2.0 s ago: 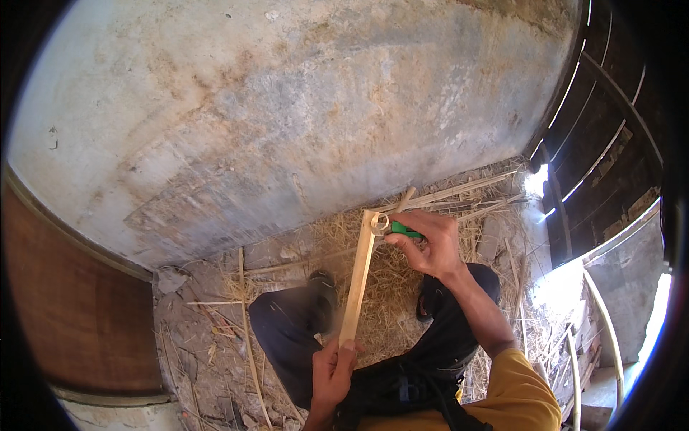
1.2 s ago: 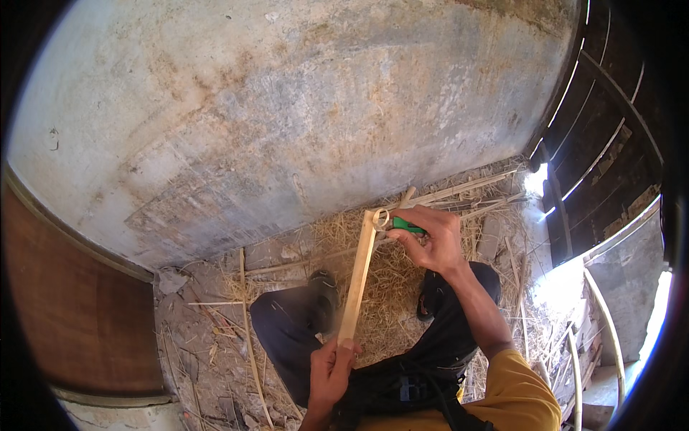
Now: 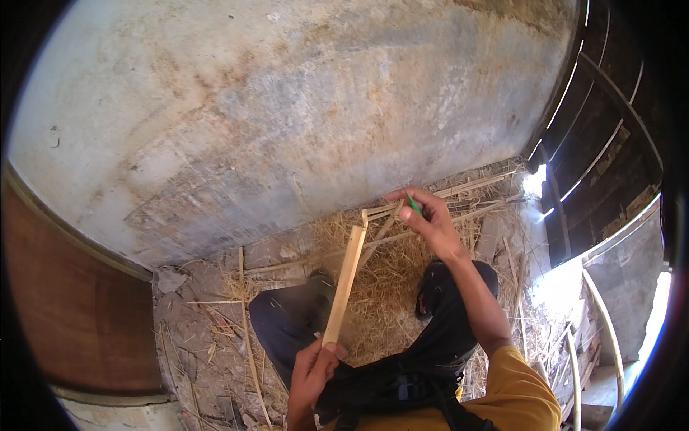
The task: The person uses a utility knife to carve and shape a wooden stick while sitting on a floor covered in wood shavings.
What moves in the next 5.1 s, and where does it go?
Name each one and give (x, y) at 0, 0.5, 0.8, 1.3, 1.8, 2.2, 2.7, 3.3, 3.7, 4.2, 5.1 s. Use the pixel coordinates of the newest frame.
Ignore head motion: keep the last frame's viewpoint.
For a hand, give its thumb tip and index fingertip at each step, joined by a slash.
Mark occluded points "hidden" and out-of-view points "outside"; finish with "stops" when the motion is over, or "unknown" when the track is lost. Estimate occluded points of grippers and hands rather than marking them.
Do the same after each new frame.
flat wooden stick: (342, 292) (353, 290) (355, 290) (357, 290) (362, 290) (369, 289) (369, 290) (366, 285) (369, 284) (369, 286) (335, 261)
green utility knife: (415, 207) (417, 223) (415, 225) (412, 232) (420, 215) (417, 216) (423, 212) (426, 216) (429, 215) (427, 214) (376, 257)
left hand: (331, 344)/(343, 351) (340, 340)/(351, 346) (341, 339)/(352, 346) (344, 337)/(354, 345) (346, 339)/(357, 345) (348, 340)/(359, 347) (348, 342)/(361, 349) (350, 333)/(365, 338) (354, 331)/(367, 335) (360, 337)/(366, 333) (340, 316)/(346, 310)
right hand: (397, 209)/(390, 202) (383, 232)/(386, 222) (384, 234)/(386, 222) (390, 230)/(391, 221) (394, 223)/(392, 224) (402, 220)/(395, 223) (396, 221)/(395, 218) (399, 222)/(395, 224) (399, 219)/(396, 221) (397, 221)/(397, 223) (366, 272)/(368, 253)

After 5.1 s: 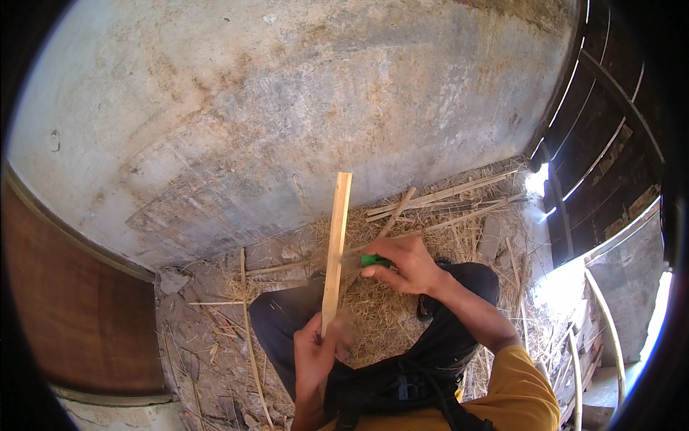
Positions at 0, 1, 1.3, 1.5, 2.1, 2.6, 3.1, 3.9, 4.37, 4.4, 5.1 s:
flat wooden stick: (334, 264) (333, 255) (333, 256) (333, 257) (348, 279) (347, 284) (347, 288) (348, 287) (342, 291) (341, 290) (338, 296)
green utility knife: (375, 260) (364, 278) (363, 276) (363, 275) (399, 222) (396, 225) (395, 230) (397, 232) (392, 233) (392, 233) (387, 248)
left hand: (338, 319)/(344, 313) (338, 314)/(344, 312) (337, 314)/(343, 314) (336, 314)/(343, 315) (347, 335)/(351, 337) (343, 331)/(349, 327) (347, 309)/(351, 298) (350, 315)/(352, 305) (343, 319)/(347, 313) (343, 317)/(345, 313) (338, 326)/(341, 317)
right hand: (364, 275)/(366, 256) (353, 290)/(353, 269) (352, 288)/(355, 268) (352, 287)/(355, 267) (384, 226)/(391, 211) (381, 233)/(387, 216) (379, 238)/(383, 220) (380, 239)/(385, 220) (377, 238)/(382, 219) (377, 238)/(381, 219) (372, 259)/(376, 241)

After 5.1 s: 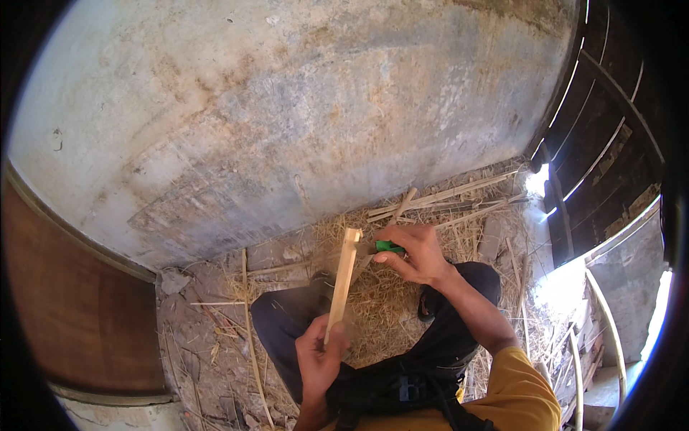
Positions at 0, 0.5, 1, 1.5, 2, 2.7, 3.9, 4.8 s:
flat wooden stick: (340, 294) (347, 289) (347, 286) (350, 291) (349, 294) (355, 316) (357, 295) (342, 288)
green utility knife: (389, 247) (385, 258) (384, 257) (395, 237) (395, 237) (465, 180) (398, 243) (372, 279)
left hand: (341, 324)/(344, 315) (347, 320)/(347, 308) (348, 316)/(349, 306) (349, 321)/(352, 313) (348, 328)/(353, 320) (345, 346)/(350, 341) (346, 317)/(359, 328) (332, 309)/(346, 326)
right hand: (374, 257)/(378, 239) (370, 271)/(377, 250) (367, 270)/(377, 249) (373, 250)/(385, 234) (377, 245)/(389, 227) (450, 161)/(448, 165) (377, 252)/(370, 242) (360, 296)/(362, 274)

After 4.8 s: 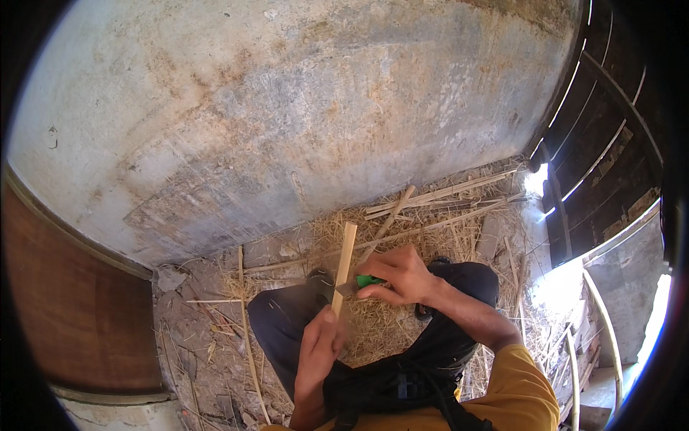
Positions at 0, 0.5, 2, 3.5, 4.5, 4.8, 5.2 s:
flat wooden stick: (339, 289) (334, 287) (348, 297) (339, 288) (352, 303) (353, 299) (355, 298)
green utility knife: (369, 280) (364, 281) (404, 235) (370, 272) (411, 207) (401, 242) (401, 243)
left hand: (328, 310)/(343, 328) (326, 316)/(329, 310) (339, 323)/(337, 331) (333, 312)/(337, 330) (345, 329)/(346, 345) (348, 326)/(345, 331) (352, 315)/(358, 320)
right hand: (358, 297)/(359, 275) (352, 296)/(356, 273) (379, 247)/(378, 234) (359, 285)/(362, 265) (405, 213)/(399, 216) (375, 257)/(374, 251) (373, 254)/(374, 251)

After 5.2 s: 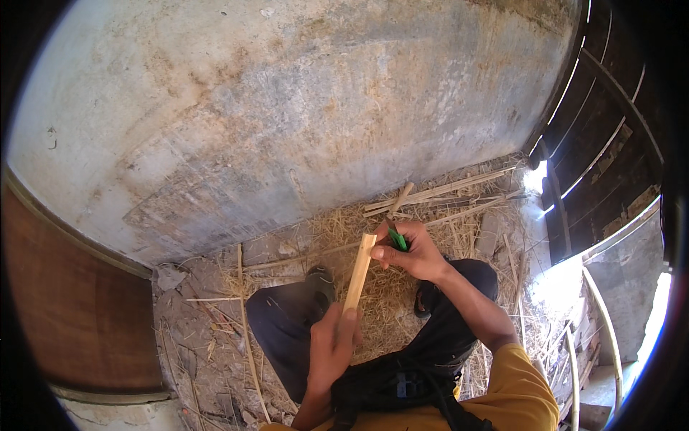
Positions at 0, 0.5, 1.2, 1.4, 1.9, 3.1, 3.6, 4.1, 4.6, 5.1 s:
flat wooden stick: (353, 294) (341, 290) (333, 290) (333, 290) (333, 292) (345, 302) (377, 293) (350, 269) (348, 243) (345, 238)
green utility knife: (398, 239) (376, 255) (368, 271) (368, 268) (369, 266) (388, 247) (431, 212) (415, 211) (378, 267) (372, 273)
left hand: (350, 311)/(356, 317) (337, 304)/(349, 318) (330, 304)/(339, 323) (330, 303)/(338, 324) (328, 308)/(337, 329) (342, 319)/(342, 325) (357, 336)/(355, 324) (350, 325)/(354, 320) (340, 314)/(345, 304) (336, 311)/(337, 299)
right hand: (370, 250)/(371, 248) (369, 266)/(367, 252) (357, 285)/(359, 261) (357, 281)/(360, 259) (358, 278)/(361, 258) (362, 268)/(354, 251) (402, 217)/(393, 213) (408, 212)/(390, 208) (365, 283)/(365, 262) (362, 288)/(361, 266)

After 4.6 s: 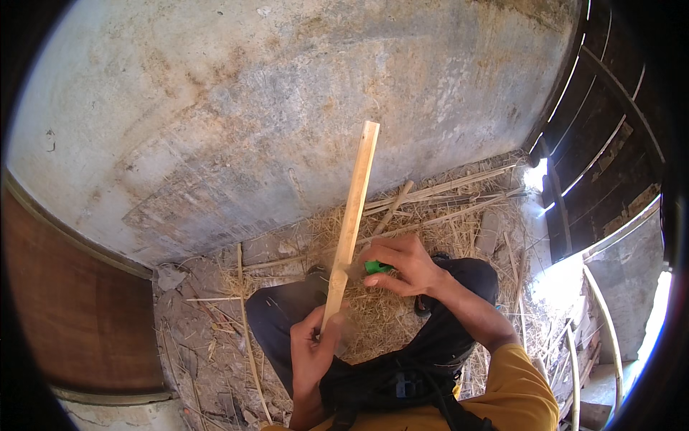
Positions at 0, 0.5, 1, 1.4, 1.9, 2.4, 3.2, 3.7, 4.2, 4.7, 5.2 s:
flat wooden stick: (347, 242) (343, 238) (338, 238) (340, 242) (345, 257) (361, 275) (356, 264) (357, 263) (343, 248) (339, 245) (336, 246)
green utility knife: (377, 267) (370, 273) (370, 266) (373, 261) (388, 237) (421, 203) (393, 242) (394, 242) (371, 265) (364, 278) (361, 278)
left hand: (339, 314)/(344, 304) (335, 311)/(336, 300) (334, 313)/(337, 307) (335, 318)/(336, 315) (337, 325)/(343, 328) (345, 345)/(349, 347) (351, 328)/(357, 327) (357, 309)/(353, 301) (339, 305)/(345, 292) (334, 305)/(339, 291) (332, 304)/(340, 307)
right hand: (364, 283)/(363, 262) (361, 288)/(359, 266) (359, 280)/(358, 258) (359, 272)/(361, 252) (370, 246)/(374, 228) (403, 203)/(409, 195) (364, 255)/(372, 246) (366, 256)/(366, 243) (360, 281)/(361, 262) (356, 294)/(353, 272) (350, 293)/(349, 271)

